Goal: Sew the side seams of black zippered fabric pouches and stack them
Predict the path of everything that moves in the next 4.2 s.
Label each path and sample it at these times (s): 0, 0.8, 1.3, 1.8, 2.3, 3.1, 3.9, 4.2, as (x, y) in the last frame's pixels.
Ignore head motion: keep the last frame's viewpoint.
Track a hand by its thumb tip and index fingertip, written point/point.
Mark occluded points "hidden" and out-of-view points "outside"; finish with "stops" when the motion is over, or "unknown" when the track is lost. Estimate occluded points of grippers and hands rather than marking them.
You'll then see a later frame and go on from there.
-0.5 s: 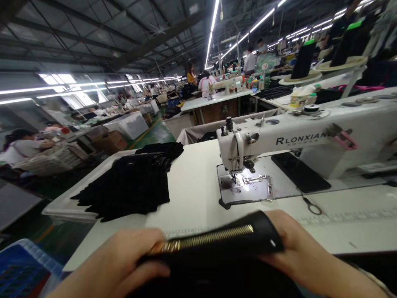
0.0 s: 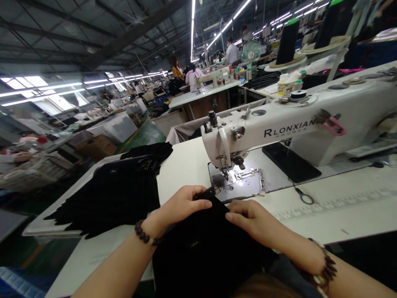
left hand: (214, 204)/(214, 203) (212, 197)/(211, 201) (213, 196)/(214, 201) (213, 197)/(216, 202) (209, 195)/(209, 201) (206, 197)/(204, 203) (211, 195)/(211, 200) (213, 196)/(213, 200)
right hand: (224, 215)/(236, 228) (229, 217)/(243, 230) (223, 208)/(222, 208) (216, 200)/(224, 210) (222, 209)/(233, 216) (222, 212)/(229, 216) (225, 212)/(230, 207) (231, 213)/(223, 218)

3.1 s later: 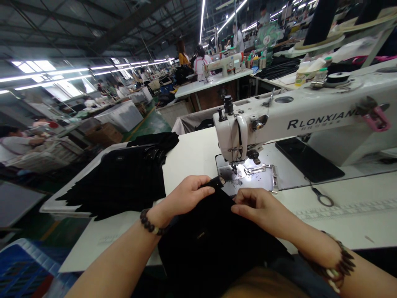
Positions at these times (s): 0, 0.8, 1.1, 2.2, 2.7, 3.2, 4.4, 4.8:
black zippered fabric pouch: (211, 236) (213, 233) (213, 233) (211, 197) (220, 201) (218, 201) (208, 198) (207, 196)
left hand: (215, 190)/(213, 196) (220, 189)/(220, 194) (222, 189)/(221, 194) (226, 161)/(224, 157) unknown
right hand: (232, 207)/(240, 212) (235, 207)/(241, 203) (242, 209)/(233, 213) (235, 180)/(233, 184) (245, 188)/(243, 190) (248, 193)/(243, 196) (245, 193)/(239, 195) (244, 189)/(239, 192)

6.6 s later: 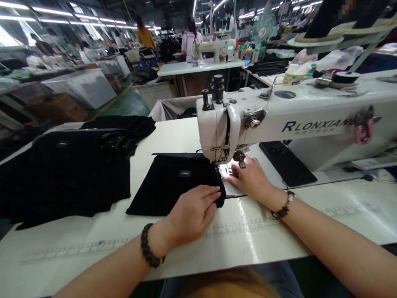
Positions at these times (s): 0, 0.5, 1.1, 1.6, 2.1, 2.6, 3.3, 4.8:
black zippered fabric pouch: (178, 184) (180, 182) (182, 180) (181, 182) (181, 183) (180, 183) (179, 183) (177, 151)
left hand: (215, 203)/(224, 193) (216, 199)/(225, 202) (203, 183)/(208, 186) (214, 212)/(223, 206) (214, 214)/(223, 209) (214, 218)/(222, 212) (214, 221)/(222, 216) (210, 171)/(214, 174)
right hand: (226, 178)/(234, 175) (228, 207)/(228, 204) (224, 212)/(218, 205) (228, 227)/(233, 228) (230, 231)/(231, 228) (229, 234)/(229, 229) (232, 236)/(225, 223) (222, 191)/(220, 183)

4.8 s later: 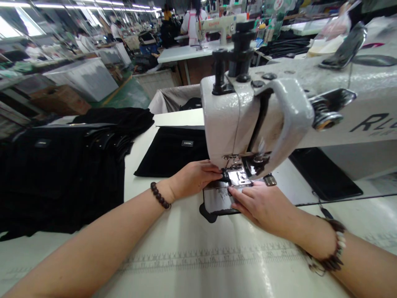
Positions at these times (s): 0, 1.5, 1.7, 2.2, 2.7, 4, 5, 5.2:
black zippered fabric pouch: (177, 152) (165, 188) (165, 190) (185, 225) (211, 268) (202, 288) outside (203, 291)
metal swing-away seam guide: (241, 178) (241, 178) (241, 178) (244, 180) (242, 181) (250, 178) stops
right hand: (233, 202)/(230, 191) (263, 160)/(270, 173) (263, 159)/(271, 174) (243, 186)/(238, 183) (242, 194)/(238, 190) outside outside outside

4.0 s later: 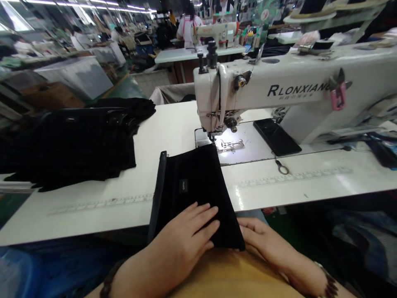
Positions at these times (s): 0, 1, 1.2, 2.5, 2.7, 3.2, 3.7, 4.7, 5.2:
black zippered fabric pouch: (194, 195) (193, 193) (194, 191) (195, 196) (195, 196) (194, 197) (192, 196) (193, 190) (190, 167)
left hand: (214, 240)/(221, 222) (196, 226)/(207, 201) (204, 232)/(226, 210) (220, 245)/(239, 240) (219, 246)/(236, 240) (221, 247)/(235, 241) (226, 255)/(233, 241) (226, 238)/(231, 233) (217, 202)/(219, 205)
right hand: (232, 228)/(227, 242) (228, 235)/(223, 229) (240, 236)/(234, 230) (232, 249)/(240, 263) (231, 249)/(240, 264) (235, 257)/(244, 268) (235, 246)/(244, 267) unknown

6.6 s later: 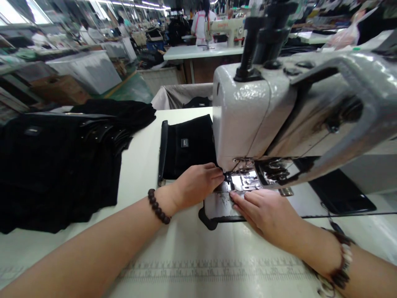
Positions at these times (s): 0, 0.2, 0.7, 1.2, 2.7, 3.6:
black zippered fabric pouch: (189, 151) (189, 150) (191, 146) (178, 246) (180, 218) (180, 178)
metal swing-away seam guide: (245, 182) (245, 182) (248, 185) (252, 185) (252, 185) (253, 197)
left hand: (219, 182)/(220, 183) (219, 179)/(221, 178) (201, 166)/(201, 161) outside/(242, 273) (229, 250)/(242, 232) (222, 201)/(230, 193)
right hand: (236, 206)/(231, 195) (236, 207)/(231, 196) (256, 185)/(258, 197) (247, 248)/(237, 233) (262, 268)/(251, 266) (253, 205)/(262, 212)

